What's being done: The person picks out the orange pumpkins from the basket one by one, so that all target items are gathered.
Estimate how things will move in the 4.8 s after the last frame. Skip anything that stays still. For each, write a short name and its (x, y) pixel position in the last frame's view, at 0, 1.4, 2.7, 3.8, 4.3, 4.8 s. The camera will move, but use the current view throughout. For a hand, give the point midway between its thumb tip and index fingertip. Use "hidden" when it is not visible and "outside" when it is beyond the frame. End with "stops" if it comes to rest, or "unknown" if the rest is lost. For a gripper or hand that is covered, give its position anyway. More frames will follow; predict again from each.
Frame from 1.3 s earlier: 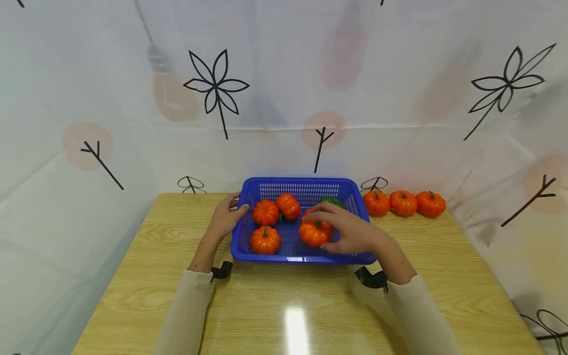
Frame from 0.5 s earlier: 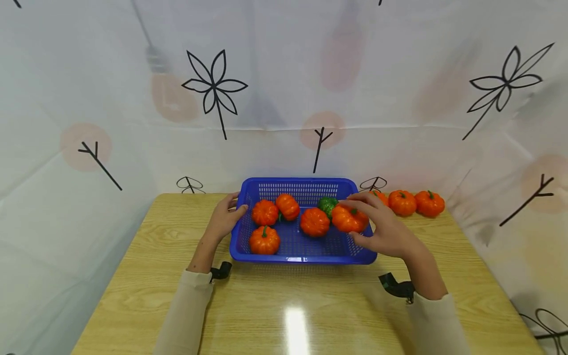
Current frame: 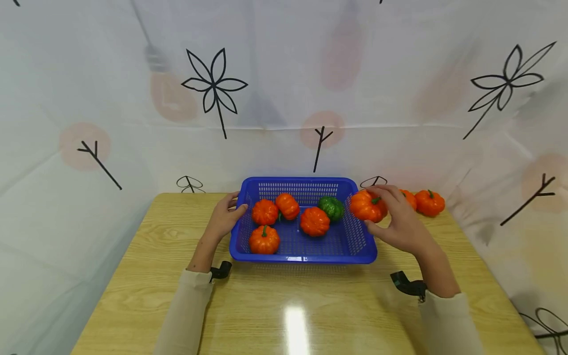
orange pumpkin: (368, 206) (384, 218) (384, 226) stops
right hand: (378, 208) (394, 219) (394, 226) (374, 211) (347, 218) (335, 221)

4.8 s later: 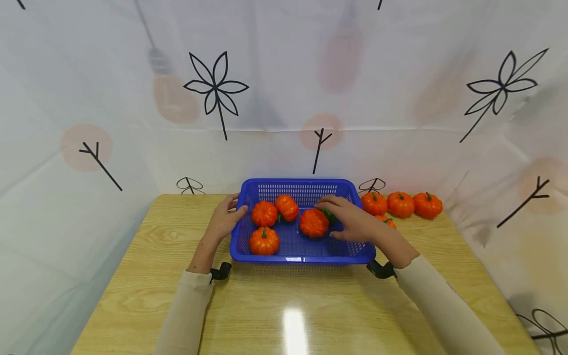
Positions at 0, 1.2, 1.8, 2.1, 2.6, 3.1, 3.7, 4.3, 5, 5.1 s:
orange pumpkin: (313, 223) (314, 223) (310, 223) (310, 224) (315, 221) (327, 217) (339, 218) (357, 215) (386, 214) (391, 214)
right hand: (334, 222) (326, 221) (320, 225) (319, 226) (324, 223) (335, 220) (349, 217) (367, 216) (398, 214) (402, 214)

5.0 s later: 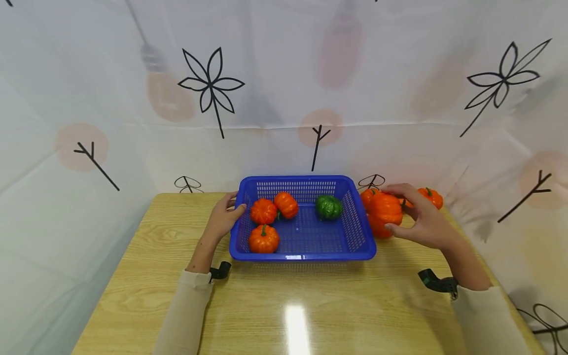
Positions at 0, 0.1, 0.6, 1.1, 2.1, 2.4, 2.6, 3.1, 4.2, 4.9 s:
orange pumpkin: (385, 211) (391, 211) (403, 208) (409, 211) (408, 221) stops
right hand: (398, 211) (402, 211) (412, 213) (415, 214) (417, 224) (416, 223) (417, 223) (412, 217) (363, 193) (324, 192)

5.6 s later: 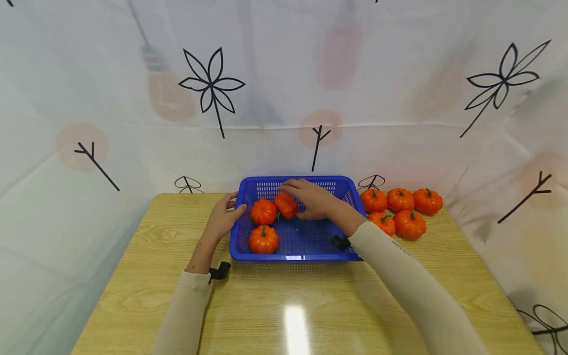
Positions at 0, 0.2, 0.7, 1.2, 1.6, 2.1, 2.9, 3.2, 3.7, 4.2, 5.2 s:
orange pumpkin: (286, 205) (286, 206) (287, 204) (289, 203) (291, 203) (298, 201) (312, 199) (324, 198) (347, 199) (374, 203) (412, 204)
right hand: (298, 203) (296, 206) (296, 207) (298, 207) (300, 205) (309, 202) (326, 199) (338, 198) (364, 201) (391, 206) (429, 207)

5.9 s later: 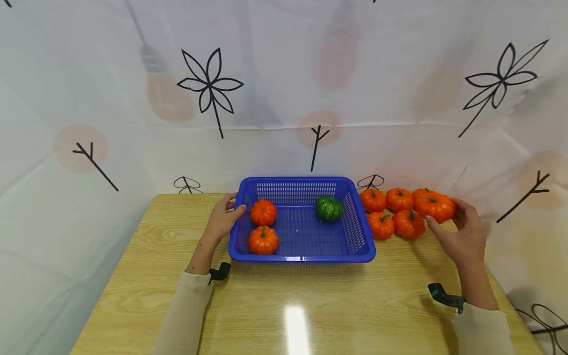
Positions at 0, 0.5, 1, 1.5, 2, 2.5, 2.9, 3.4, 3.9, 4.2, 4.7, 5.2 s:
orange pumpkin: (435, 207) (444, 214) (441, 222) stops
right hand: (454, 209) (465, 217) (462, 225) (462, 227) (464, 218) (435, 209) (399, 211) (354, 220) (320, 226) (304, 232) (281, 236) (267, 233)

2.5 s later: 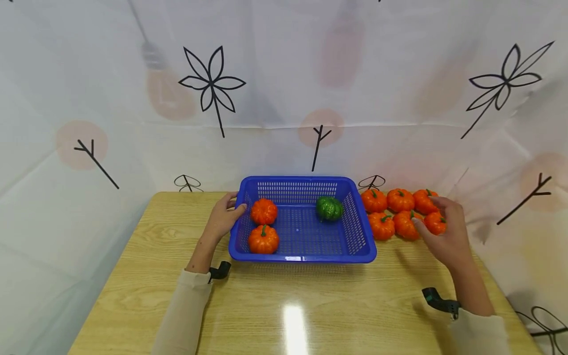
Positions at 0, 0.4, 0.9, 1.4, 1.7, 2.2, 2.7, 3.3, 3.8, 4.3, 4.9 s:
orange pumpkin: (264, 240) (264, 240) (264, 240) (264, 240) (264, 240) (264, 240) (264, 240) (262, 239) (263, 235) (270, 233) (283, 232)
right hand: (436, 210) (401, 212) (355, 220) (321, 227) (304, 232) (281, 236) (268, 232) (268, 241) (268, 237) (274, 234) (286, 232)

